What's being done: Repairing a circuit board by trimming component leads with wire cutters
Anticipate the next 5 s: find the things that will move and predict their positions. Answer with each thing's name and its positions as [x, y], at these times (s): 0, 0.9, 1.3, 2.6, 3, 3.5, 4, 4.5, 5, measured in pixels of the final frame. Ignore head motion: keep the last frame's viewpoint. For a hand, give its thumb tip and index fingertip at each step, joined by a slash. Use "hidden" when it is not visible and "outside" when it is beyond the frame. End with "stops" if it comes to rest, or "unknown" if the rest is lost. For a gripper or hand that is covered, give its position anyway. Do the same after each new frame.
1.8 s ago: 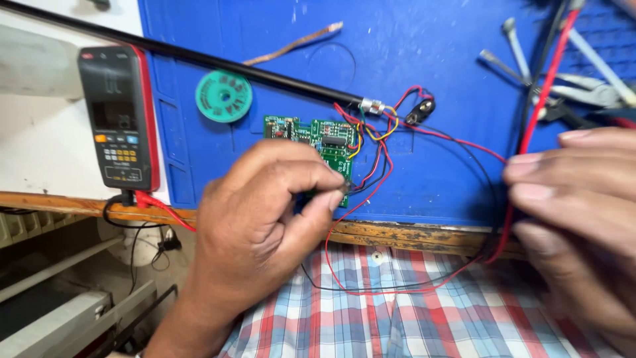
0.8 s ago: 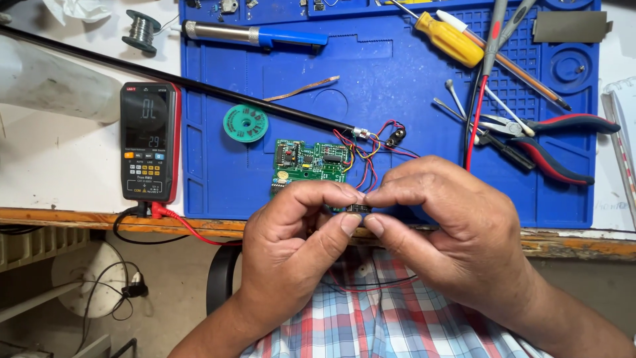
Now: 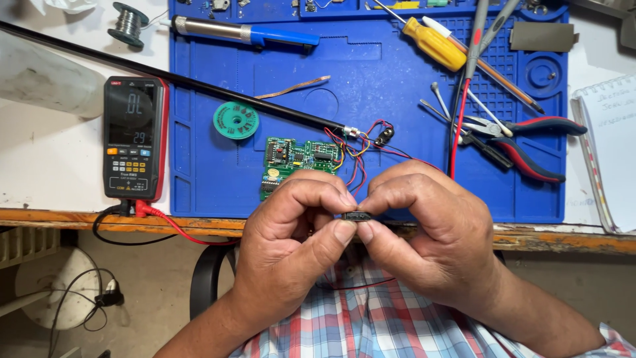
small black IC chip: [356, 216] [334, 225] [336, 225] [343, 244] [350, 244] [355, 247] [366, 250] [348, 237] [362, 239]
bent-nose pliers with red and dark blue handles: [517, 137] [517, 137] [558, 157] [410, 218] [404, 223] [401, 229] [399, 241] [418, 253] [421, 220]
left hand: [346, 224]/[344, 210] [329, 232]/[330, 218] [332, 233]/[336, 216] [330, 244]/[348, 239] [337, 241]/[354, 237] [341, 245]/[362, 241] [351, 248]/[367, 242] [336, 238]/[335, 224] [363, 252]/[361, 234]
right hand: [360, 219]/[368, 210] [511, 188]/[525, 118] [571, 182]/[588, 167] [418, 237]/[411, 213] [405, 255]/[398, 218] [414, 248]/[404, 228] [391, 253]/[401, 248] [433, 289]/[389, 258] [391, 264]/[389, 243]

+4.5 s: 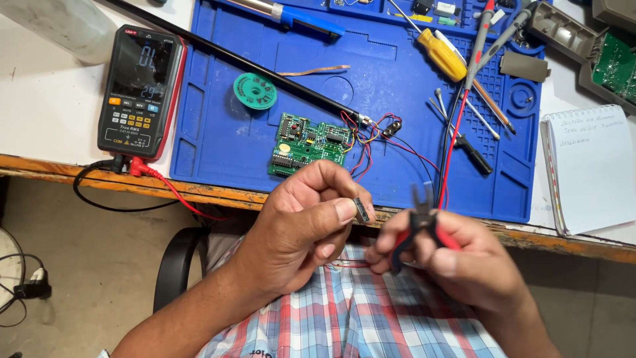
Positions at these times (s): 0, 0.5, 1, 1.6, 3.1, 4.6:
small black IC chip: [361, 210] [372, 214] [379, 219] [353, 200] [356, 230] [358, 238]
bent-nose pliers with red and dark blue handles: [423, 229] [428, 200] [412, 205] [375, 246] [379, 277] [385, 271]
left hand: [351, 208]/[348, 198] [373, 225]/[372, 209] [379, 223]/[380, 206] [353, 207]/[355, 188] [359, 238]/[359, 223] [358, 240]/[357, 228]
right hand: [436, 260]/[389, 238] [397, 238]/[392, 223] [388, 224]/[383, 215] [403, 299]/[347, 254] [406, 333]/[352, 297] [419, 320]/[395, 316]

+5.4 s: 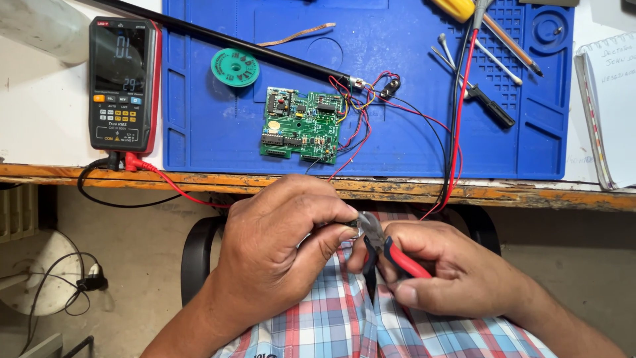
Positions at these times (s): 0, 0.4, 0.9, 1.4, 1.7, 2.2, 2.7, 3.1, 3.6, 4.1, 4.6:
small black IC chip: [352, 225] [343, 220] [337, 212] [346, 219] [346, 232] [354, 238] [355, 240] [358, 240] [364, 249] [363, 243] [361, 214]
bent-nose pliers with red and dark blue handles: [386, 251] [382, 249] [449, 232] [393, 246] [401, 248] [406, 250] [406, 249] [409, 254] [407, 253] [411, 253] [403, 237]
left hand: [350, 222]/[348, 212] [341, 222]/[342, 212] [341, 217]/[334, 202] [325, 211]/[338, 212] [333, 221]/[345, 221] [347, 227]/[357, 225] [347, 226]/[359, 228] [350, 234]/[357, 226] [355, 240]/[363, 237] [360, 246]/[369, 221] [370, 231]/[364, 195]
right hand: [396, 290]/[372, 277] [404, 287]/[372, 272] [456, 274]/[432, 258] [413, 271]/[400, 284] [426, 268]/[422, 279] [412, 260]/[416, 285] [409, 261]/[425, 282] [408, 263]/[419, 286] [407, 268]/[416, 291] [413, 265]/[423, 285] [397, 253]/[384, 258]

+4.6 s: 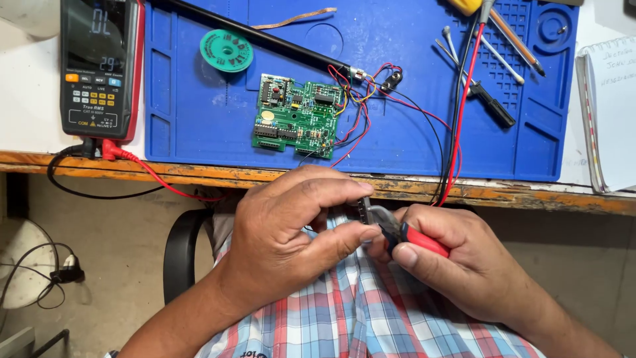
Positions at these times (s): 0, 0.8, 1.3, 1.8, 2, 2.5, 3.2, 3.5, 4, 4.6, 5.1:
small black IC chip: [364, 211] [368, 220] [366, 216] [333, 201] [330, 198] [373, 195] [403, 191] [419, 206] [405, 191] stops
bent-nose pliers with red and dark blue handles: [405, 236] [407, 235] [408, 235] [510, 157] [501, 138] [502, 132] stops
left hand: [372, 229]/[368, 191] [376, 237]/[370, 201] [372, 231]/[367, 195] [345, 218]/[333, 182] [340, 214]/[324, 181] [381, 205]/[374, 182] [407, 205]/[394, 180] [426, 219]/[415, 201] [404, 194]/[402, 179] [404, 186]/[394, 186] [397, 189]/[389, 189]
right hand: [399, 251]/[382, 256] [398, 249]/[390, 260] [403, 258]/[385, 250] [497, 176]/[503, 165] [482, 153]/[510, 143] [495, 140]/[523, 128] [476, 183]/[498, 166] [425, 212]/[423, 199] [401, 190]/[405, 179] [433, 192]/[433, 172] [488, 169]/[529, 106]

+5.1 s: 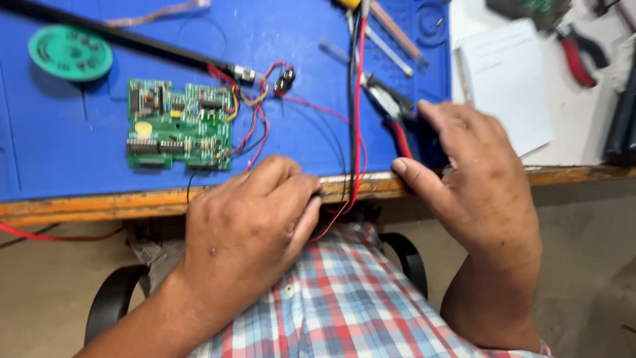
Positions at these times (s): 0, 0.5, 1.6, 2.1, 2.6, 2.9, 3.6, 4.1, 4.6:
small black IC chip: [320, 194] [320, 194] [307, 193] [311, 195] [320, 194] [318, 197] [327, 191] stops
bent-nose pliers with red and dark blue handles: [405, 121] [405, 121] [405, 121] [405, 121] [405, 121] [405, 121] [408, 233] [396, 218] [388, 214]
left hand: [316, 194]/[307, 196] [319, 197]/[312, 194] [302, 189]/[303, 175] [311, 198]/[308, 189] [316, 198]/[302, 206] [318, 198]/[302, 209] [317, 189]/[300, 209] [319, 184]/[302, 207] [316, 182]/[300, 207]
right hand: [400, 163]/[425, 99] [416, 129]/[431, 80] [577, 94]/[582, 69] [455, 154]/[454, 122] [393, 171]/[397, 125] [397, 161]/[421, 105] [392, 234]/[402, 196] [386, 216]/[387, 198] [381, 215]/[377, 193]

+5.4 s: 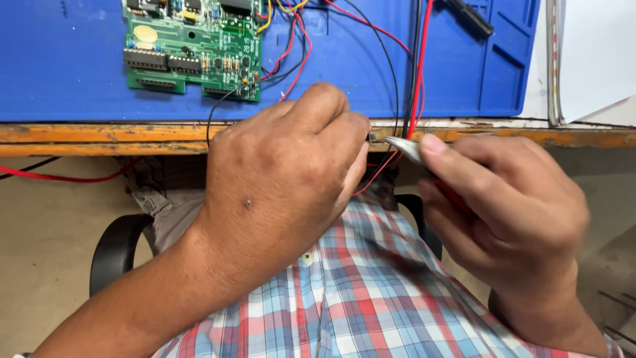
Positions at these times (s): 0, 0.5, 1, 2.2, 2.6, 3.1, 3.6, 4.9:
bent-nose pliers with red and dark blue handles: [439, 169] [464, 136] [494, 61] [494, 61] [478, 67] [444, 155] [438, 152] [448, 151]
left hand: [356, 125]/[335, 150] [354, 129]/[334, 151] [361, 136]/[338, 159] [369, 146]/[367, 134] [355, 131]/[341, 148] [347, 127]/[335, 154] stops
right hand: [421, 171]/[418, 143] [450, 141]/[465, 101] [389, 144]/[397, 119] [430, 117]/[451, 83] [468, 90]/[494, 38] [439, 157]/[441, 145] [436, 168]/[432, 150] [437, 163]/[432, 138]

